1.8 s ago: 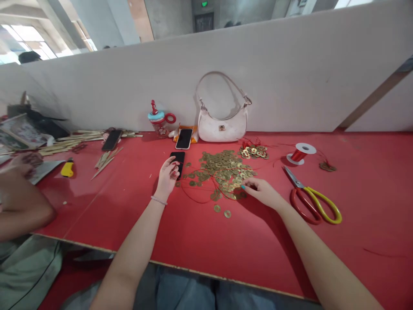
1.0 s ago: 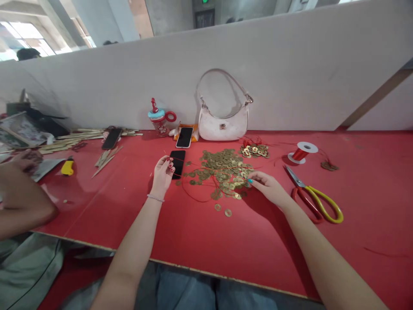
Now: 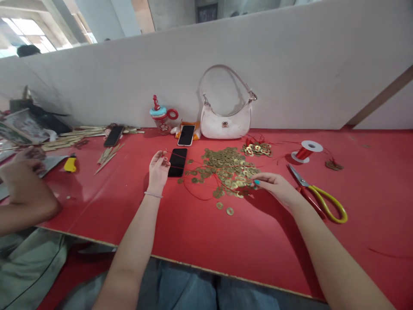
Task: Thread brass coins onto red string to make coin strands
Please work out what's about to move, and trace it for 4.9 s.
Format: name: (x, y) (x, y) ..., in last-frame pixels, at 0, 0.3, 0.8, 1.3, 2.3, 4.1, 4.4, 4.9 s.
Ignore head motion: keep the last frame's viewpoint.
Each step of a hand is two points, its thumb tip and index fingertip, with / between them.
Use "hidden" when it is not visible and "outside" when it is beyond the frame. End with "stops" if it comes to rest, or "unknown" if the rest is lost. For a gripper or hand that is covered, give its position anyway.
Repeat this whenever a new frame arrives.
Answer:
red and yellow scissors: (314, 194) (314, 194) (314, 194) (314, 194) (314, 194) hidden hidden (288, 180)
left hand: (165, 157)/(162, 152) (164, 157)/(161, 153) (163, 157)/(161, 153) (159, 158)/(160, 154) (223, 191)/(223, 193) (195, 166)/(197, 170) stops
right hand: (254, 182)/(251, 179) (255, 185)/(253, 184) (255, 183)/(252, 181) (256, 178)/(256, 176) (230, 192)/(224, 190) unknown

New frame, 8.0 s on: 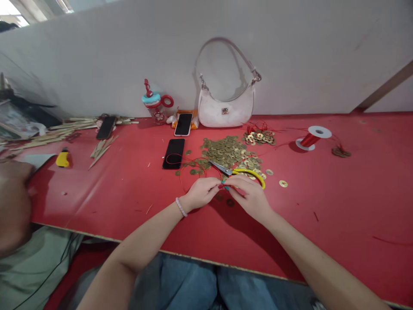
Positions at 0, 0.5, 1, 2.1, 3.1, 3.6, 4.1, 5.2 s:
red and yellow scissors: (237, 175) (237, 175) (237, 175) (238, 178) (237, 189) (240, 192) (239, 192) (239, 196)
length of red string: (216, 181) (217, 182) (218, 182) (202, 169) stops
left hand: (220, 186)/(220, 192) (222, 189)/(225, 190) (222, 188)/(225, 190) (198, 162)/(204, 167) (200, 164)/(205, 172) stops
right hand: (229, 187)/(222, 186) (231, 187)/(226, 187) (234, 188)/(230, 188) (235, 186)/(241, 177) (231, 195)/(234, 194) (237, 191)/(240, 199) (240, 188)/(239, 201) (241, 190)/(240, 205)

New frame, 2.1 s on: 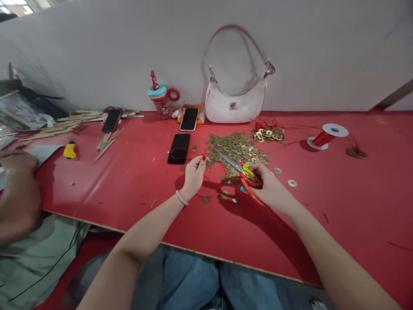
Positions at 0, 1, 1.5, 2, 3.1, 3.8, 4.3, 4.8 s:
red and yellow scissors: (245, 175) (245, 187) (248, 190) stops
right hand: (241, 183)/(248, 174) (239, 192)/(241, 191) (246, 189)/(247, 197) (248, 185)/(247, 198) (249, 188)/(247, 202) (248, 187)/(246, 200) stops

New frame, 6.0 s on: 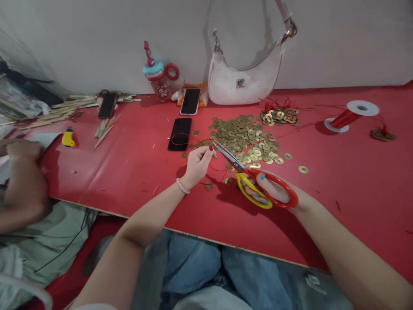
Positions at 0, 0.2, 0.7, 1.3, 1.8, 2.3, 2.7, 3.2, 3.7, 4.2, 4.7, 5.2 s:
red and yellow scissors: (252, 179) (252, 179) (249, 179) (250, 179) (254, 172) (281, 146) (292, 146) (313, 145) stops
length of red string: (214, 155) (213, 156) (213, 155) (214, 156) (214, 155) (218, 157) (219, 154) (221, 154) stops
left hand: (212, 147)/(215, 160) (212, 147)/(215, 160) (212, 147)/(214, 160) (213, 148)/(213, 162) (211, 147)/(212, 159) (217, 152)/(220, 160) (229, 169)/(225, 177) (230, 165)/(225, 174) (232, 169)/(227, 177) stops
right hand: (255, 175)/(248, 187) (253, 175)/(252, 188) (255, 175)/(250, 189) (256, 174)/(251, 187) (266, 166)/(253, 182) (275, 152)/(290, 150) unknown

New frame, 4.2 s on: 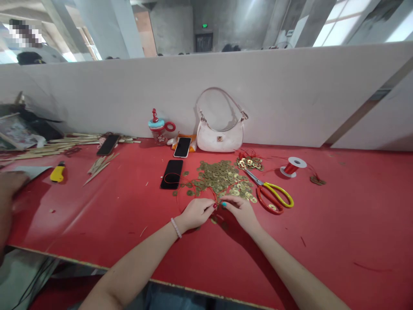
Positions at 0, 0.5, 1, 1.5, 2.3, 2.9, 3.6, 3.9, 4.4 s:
length of red string: (208, 193) (209, 193) (209, 193) (213, 193) (204, 194) (203, 197) (210, 196) (212, 197) (215, 198)
left hand: (215, 206)/(212, 214) (215, 207)/(211, 214) (216, 208)/(211, 215) (205, 196)/(203, 201) (190, 182)/(194, 182) (192, 183)/(195, 187) (223, 211)/(226, 209) (218, 205)/(221, 210) (214, 203)/(217, 207)
right hand: (223, 204)/(219, 201) (221, 205)/(218, 205) (221, 206)/(218, 204) (253, 188)/(254, 186) (293, 180)/(296, 181) (299, 180)/(304, 181) (225, 204)/(222, 205) (228, 201)/(225, 201) (233, 197)/(233, 191)

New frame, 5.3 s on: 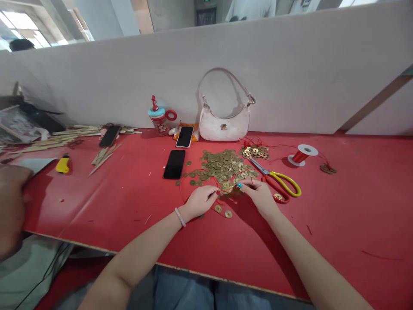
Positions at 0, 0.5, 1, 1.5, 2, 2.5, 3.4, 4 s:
length of red string: (216, 188) (216, 189) (217, 190) (217, 189) (216, 185) (216, 185) (217, 186) (224, 191)
brass coin: (237, 183) (236, 184) (229, 189) (232, 186) (221, 188) (221, 189) (222, 192) (222, 193)
left hand: (217, 194)/(221, 194) (217, 194)/(223, 194) (220, 197)/(224, 197) (221, 195)/(216, 204) (219, 189)/(219, 198) (220, 188)/(219, 198) (222, 192)/(218, 203) (222, 194)/(218, 206)
right hand: (238, 184)/(237, 184) (236, 187)/(236, 188) (230, 191)/(232, 192) (230, 187)/(226, 188) (232, 190)/(225, 188) (230, 193)/(226, 190) (230, 192)/(228, 191) (235, 188)/(235, 189)

